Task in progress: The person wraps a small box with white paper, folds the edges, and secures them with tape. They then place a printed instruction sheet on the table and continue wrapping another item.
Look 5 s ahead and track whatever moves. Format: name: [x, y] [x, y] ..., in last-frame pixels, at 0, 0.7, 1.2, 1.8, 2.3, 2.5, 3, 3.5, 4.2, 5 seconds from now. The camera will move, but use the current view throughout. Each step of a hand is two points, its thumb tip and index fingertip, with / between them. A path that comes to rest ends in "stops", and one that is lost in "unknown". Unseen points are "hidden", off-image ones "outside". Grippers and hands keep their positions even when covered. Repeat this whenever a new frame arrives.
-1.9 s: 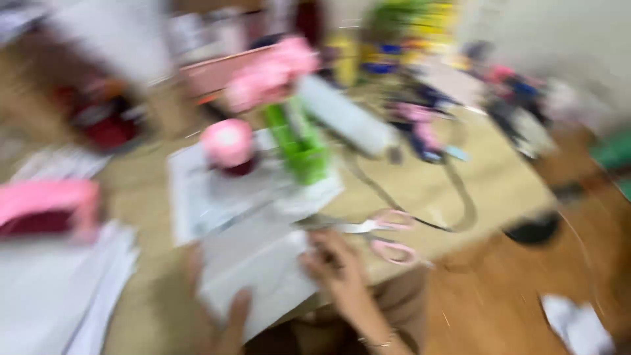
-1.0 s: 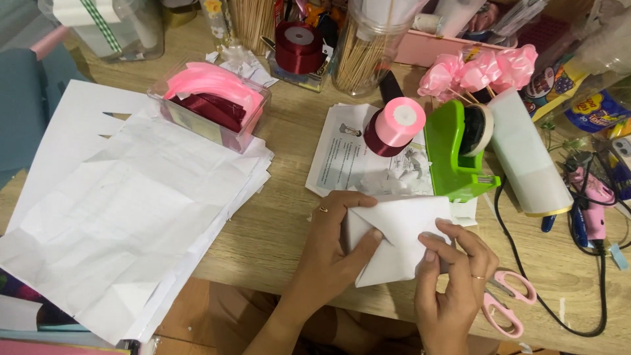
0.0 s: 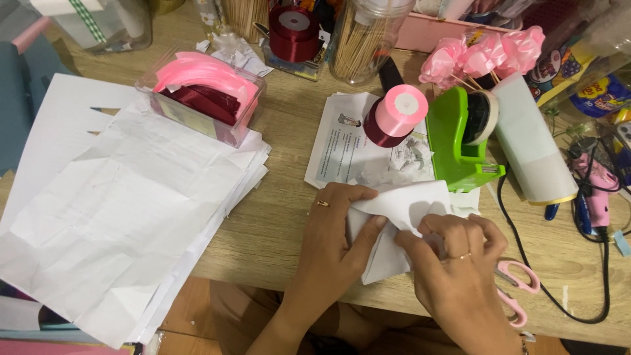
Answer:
white and green smart camera box: [397, 230] [409, 236] [413, 241] [334, 232] [340, 245] [349, 251] [376, 247] [356, 229] [368, 225] [363, 218]
white wrapping sheet with printed text: [397, 229] [409, 235] [413, 240] [339, 233] [343, 245] [354, 251] [381, 246] [349, 213] [361, 215] [357, 208]
left hand: [379, 217]/[373, 195] [379, 225]/[391, 206] [379, 235]/[391, 208] [278, 225]/[287, 221] [277, 223]/[282, 235] [290, 221]/[284, 247] [332, 221]/[326, 237] [349, 245]/[347, 251] [373, 262]/[368, 267] [369, 236]/[364, 243]
right hand: [426, 239]/[401, 235] [465, 230]/[462, 230] [540, 216]/[533, 218] [448, 212]/[445, 211] [422, 199]/[421, 187] [423, 202]/[426, 181] [449, 225]/[448, 203] [393, 272]/[416, 238] [404, 271]/[412, 269] [407, 247]/[412, 253]

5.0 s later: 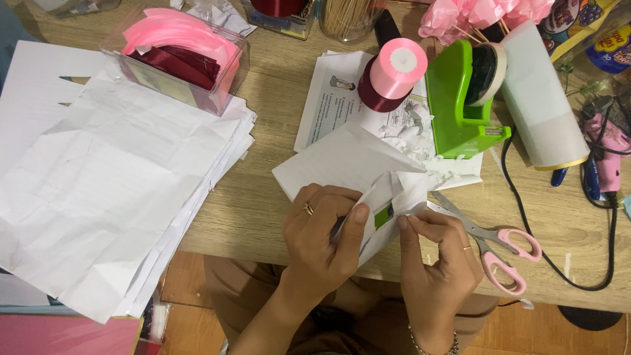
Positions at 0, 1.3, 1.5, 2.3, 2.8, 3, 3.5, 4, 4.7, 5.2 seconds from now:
white and green smart camera box: [355, 187] [348, 185] [348, 200] [336, 225] [336, 213] [344, 211] [347, 223] [349, 222] [356, 220] [313, 224]
white wrapping sheet with printed text: [350, 177] [344, 176] [348, 199] [336, 225] [336, 211] [344, 209] [347, 223] [349, 222] [356, 220] [313, 222]
left hand: [361, 207]/[356, 215] [361, 223]/[356, 235] [361, 255]/[350, 259] [325, 292]/[291, 273] [331, 259]/[315, 257] [342, 264]/[331, 261] [328, 284]/[329, 259] [294, 281]/[290, 224] [292, 291]/[298, 225] [312, 273]/[319, 238]
right hand: [405, 219]/[410, 225] [445, 217]/[447, 222] [453, 185]/[457, 190] [404, 165]/[428, 150] [378, 270]/[405, 234] [345, 268]/[382, 237] [353, 266]/[418, 244] [398, 267]/[412, 229] [369, 273]/[429, 241] [381, 252]/[395, 212]

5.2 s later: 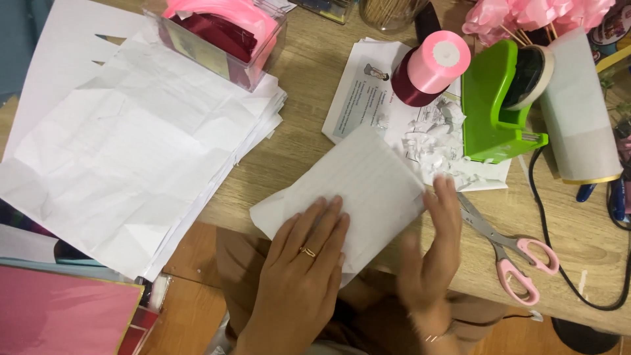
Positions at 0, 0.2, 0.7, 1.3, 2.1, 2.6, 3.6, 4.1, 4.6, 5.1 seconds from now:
white and green smart camera box: [343, 202] [341, 201] [367, 197] [361, 190] [362, 191] [366, 194] [372, 197] [372, 200] [375, 200] [372, 205]
white wrapping sheet with printed text: [343, 200] [341, 200] [367, 197] [361, 190] [362, 191] [366, 194] [372, 197] [372, 200] [375, 200] [372, 205]
left hand: [338, 250]/[349, 216] [344, 254]/[337, 205] [353, 214]/[350, 167] [350, 212]/[348, 166] [350, 212]/[348, 165] [350, 213]/[348, 165] [352, 214]/[350, 164] [352, 216]/[351, 167] [353, 217]/[351, 168] [289, 211]/[280, 164]
right hand: [408, 238]/[425, 200] [405, 222]/[409, 195] [403, 250]/[373, 233] [390, 236]/[367, 239] [377, 240]/[365, 241] [422, 252]/[407, 257] [441, 232]/[427, 237] [448, 215]/[437, 221] [455, 180]/[458, 165] [485, 195]/[470, 179]

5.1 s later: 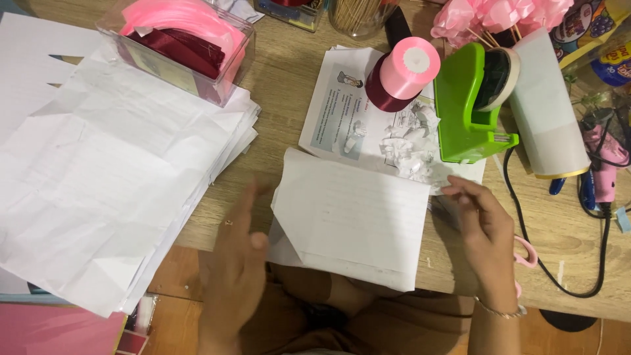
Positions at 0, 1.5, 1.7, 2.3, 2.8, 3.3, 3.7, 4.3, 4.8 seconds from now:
white and green smart camera box: [350, 220] [339, 213] [370, 238] [386, 234] [380, 212] stops
white wrapping sheet with printed text: [350, 220] [339, 213] [370, 236] [386, 232] [380, 207] stops
left hand: [264, 235]/[255, 183] [260, 187]/[261, 191] [285, 191]/[289, 189] [298, 193]/[304, 167] [398, 272]/[398, 242] [397, 275]/[402, 278] [390, 269]/[398, 273] [386, 284]/[403, 281] [381, 280]/[397, 272]
right hand: [461, 199]/[446, 183] [460, 185]/[462, 172] [477, 288]/[467, 193] [431, 271]/[466, 191] [437, 250]/[460, 226] [444, 261]/[444, 260] [447, 274]/[445, 277] [442, 260]/[447, 262] [443, 273]/[441, 275]

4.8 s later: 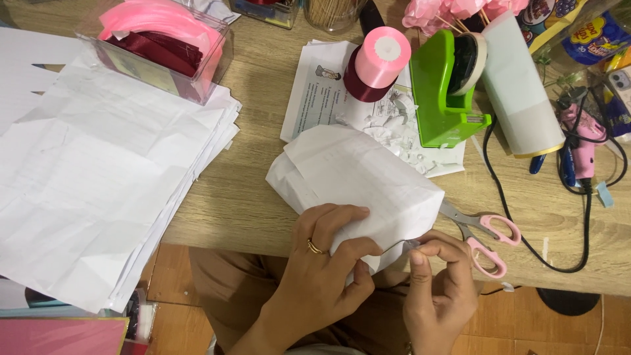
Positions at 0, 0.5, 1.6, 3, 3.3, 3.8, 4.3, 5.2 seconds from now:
white and green smart camera box: [357, 194] [360, 201] [346, 196] [363, 218] [356, 223] [353, 219] [357, 215] [342, 226]
white wrapping sheet with printed text: [357, 190] [358, 193] [347, 190] [363, 216] [358, 218] [355, 212] [356, 210] [357, 221]
torn strip of taped paper: [411, 246] [414, 254] [426, 286] [418, 159] [418, 159] [416, 162] hidden hidden
left hand: [358, 260]/[371, 249] [356, 262]/[370, 254] [340, 245]/[348, 232] [370, 285]/[373, 271] [373, 287]/[369, 282] [387, 288]/[360, 280] [366, 275]/[362, 277] [344, 312]/[326, 276]
right hand: [420, 250]/[419, 253] [423, 262]/[424, 261] [463, 289]/[471, 288] [408, 161]/[423, 147] [409, 162]/[428, 148] [423, 226]/[421, 183] [407, 260]/[435, 227] [366, 350]/[373, 267]

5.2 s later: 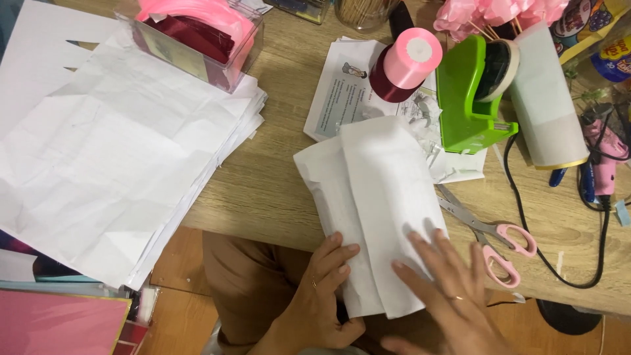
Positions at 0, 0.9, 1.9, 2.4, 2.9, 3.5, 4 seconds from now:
white and green smart camera box: [373, 219] [336, 223] [295, 220] [264, 191] stops
white wrapping sheet with printed text: [380, 217] [497, 209] [510, 240] [526, 248] [512, 254] [471, 240] [474, 233]
plain white wrapping paper: hidden [303, 215] [265, 188] [313, 201] [305, 209] stops
left hand: [359, 307]/[347, 268] [278, 257]/[280, 244] [243, 245]/[235, 269] [266, 254]/[271, 299] [399, 285]/[394, 290] [409, 271]/[397, 278] [418, 282]/[406, 285]
right hand: [382, 345]/[397, 262] [600, 284]/[609, 283] [630, 284]/outside outside [614, 296]/outside [421, 322]/[418, 310] [489, 286]/[484, 279]

